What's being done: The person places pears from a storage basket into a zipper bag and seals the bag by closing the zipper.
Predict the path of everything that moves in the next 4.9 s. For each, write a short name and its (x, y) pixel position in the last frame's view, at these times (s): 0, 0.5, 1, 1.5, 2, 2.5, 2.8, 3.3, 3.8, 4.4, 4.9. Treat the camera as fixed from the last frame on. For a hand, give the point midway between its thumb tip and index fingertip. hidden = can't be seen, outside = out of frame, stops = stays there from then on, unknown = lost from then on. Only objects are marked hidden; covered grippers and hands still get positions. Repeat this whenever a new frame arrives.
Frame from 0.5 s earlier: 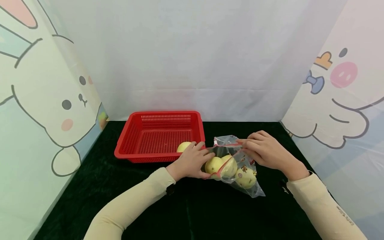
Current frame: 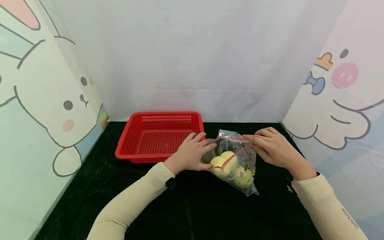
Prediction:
pale yellow pear: (187, 148) (187, 148) (187, 148) (187, 148) (187, 148) (187, 148) (188, 147) (188, 146) (186, 146) (187, 139) (188, 135)
left hand: (215, 157) (215, 158) (212, 161) (203, 150) (192, 142) (190, 143) (190, 146) (189, 146) (188, 146) (187, 140) (188, 137)

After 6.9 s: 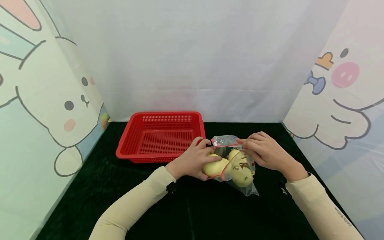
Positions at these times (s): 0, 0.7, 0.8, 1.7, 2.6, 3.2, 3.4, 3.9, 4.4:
pale yellow pear: (213, 165) (212, 167) (212, 168) (212, 167) (214, 166) (214, 166) (214, 166) (217, 158) (216, 155)
left hand: (217, 171) (215, 170) (215, 169) (210, 172) (196, 171) (198, 170) (199, 167) (206, 154) (208, 144)
right hand: (246, 153) (247, 153) (247, 152) (249, 151) (250, 151) (250, 149) (251, 145) (259, 135) (261, 139)

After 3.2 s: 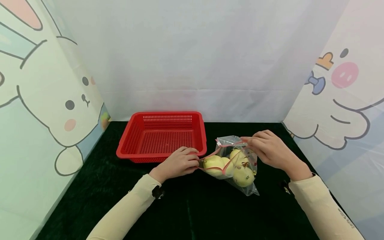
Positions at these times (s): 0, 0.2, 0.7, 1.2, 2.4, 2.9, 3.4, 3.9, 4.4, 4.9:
clear zipper bag with red seal: (234, 165) (234, 164) (234, 160) (230, 159) (227, 160) (227, 160) (226, 160) stops
pale yellow pear: (226, 167) (226, 167) (224, 167) (217, 169) (212, 169) stops
pale yellow pear: (214, 165) (214, 165) (216, 158) (216, 155) (217, 148) stops
left hand: (198, 170) (199, 166) (205, 153) (208, 143) (209, 141) (210, 141) (213, 143) (210, 127) (221, 115) (221, 114)
right hand: (250, 148) (251, 145) (259, 135) (261, 139) (255, 138) (246, 154) (239, 165) (240, 167) (239, 170) (239, 170)

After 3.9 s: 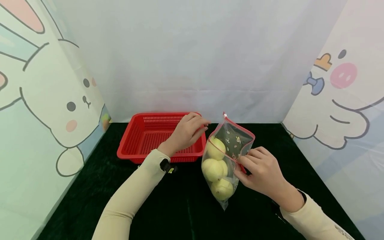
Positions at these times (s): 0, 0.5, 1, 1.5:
pale yellow pear: (212, 170) (211, 171) (211, 171) (224, 171)
left hand: (210, 127) (221, 115) (221, 115) (215, 116)
right hand: (240, 166) (239, 169) (239, 169) (264, 157)

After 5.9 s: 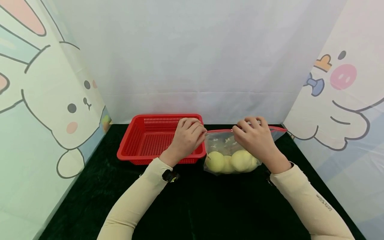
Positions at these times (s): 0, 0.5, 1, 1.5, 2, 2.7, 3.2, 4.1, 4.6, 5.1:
clear zipper bag with red seal: (237, 149) (236, 150) (236, 150) (237, 150) (236, 150) (236, 151) (236, 153) (235, 159) (231, 157) (229, 159)
pale yellow pear: (242, 161) (241, 160) (241, 160) (242, 160) (241, 160) (241, 160) (240, 163) (240, 165) (235, 162) (231, 163)
pale yellow pear: (215, 161) (215, 161) (214, 162) (215, 162) (214, 162) (213, 163) (212, 165) (214, 170) (214, 167) (215, 166)
left hand: (206, 131) (204, 131) (203, 131) (203, 132) (201, 133) (201, 134) (199, 130) (201, 125) (197, 125) (195, 129)
right hand: (238, 130) (252, 129) (264, 129) (275, 129) (283, 129) (282, 130) (283, 130) (270, 126) (255, 124) (249, 129)

